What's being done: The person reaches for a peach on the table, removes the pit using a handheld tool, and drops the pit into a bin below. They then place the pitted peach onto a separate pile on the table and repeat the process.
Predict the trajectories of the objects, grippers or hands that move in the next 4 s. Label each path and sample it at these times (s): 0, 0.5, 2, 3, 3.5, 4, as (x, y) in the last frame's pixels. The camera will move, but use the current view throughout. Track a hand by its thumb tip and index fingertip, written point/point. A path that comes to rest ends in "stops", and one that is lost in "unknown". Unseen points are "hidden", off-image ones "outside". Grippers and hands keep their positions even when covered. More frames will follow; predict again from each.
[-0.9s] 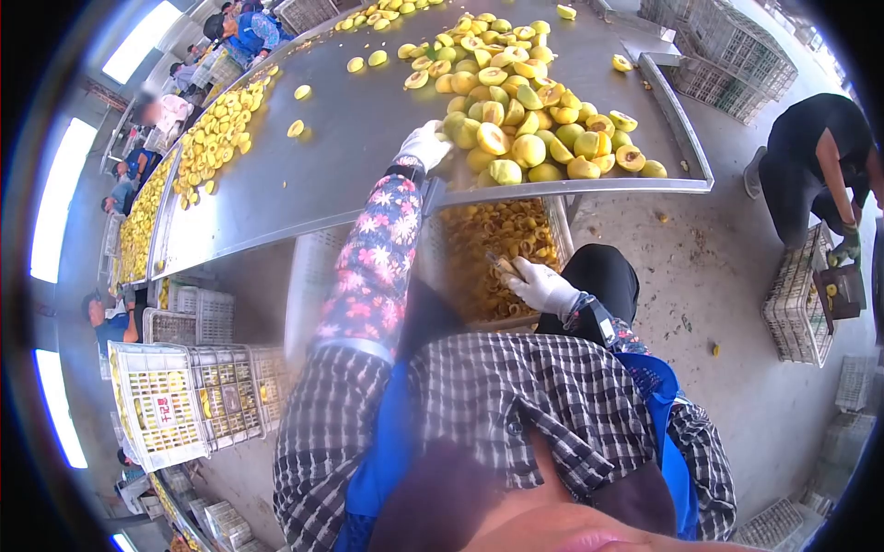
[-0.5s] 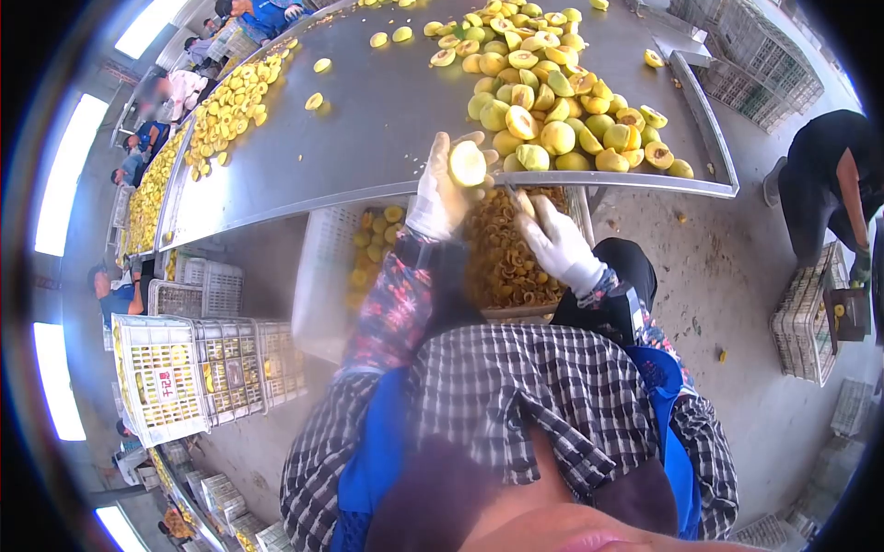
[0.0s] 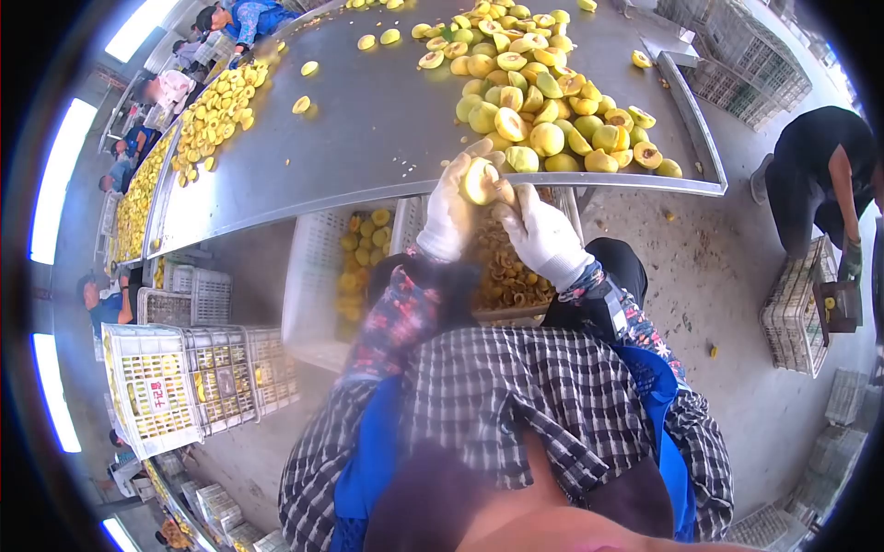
yellow peach half: (499, 141) (499, 141) (499, 141) (509, 123) (483, 145) (495, 163)
handheld metal pitting tool: (504, 192) (508, 204) (507, 222) (507, 250) (534, 192) (508, 185)
left hand: (461, 155)/(489, 147) (479, 172)/(498, 167) (456, 151)/(480, 157) (532, 165)/(528, 144) (455, 127)/(476, 125) (463, 139)/(495, 137)
right hand: (504, 214)/(514, 188) (507, 227)/(516, 207) (511, 249)/(515, 218) (518, 281)/(508, 254) (541, 213)/(542, 189) (508, 215)/(515, 188)

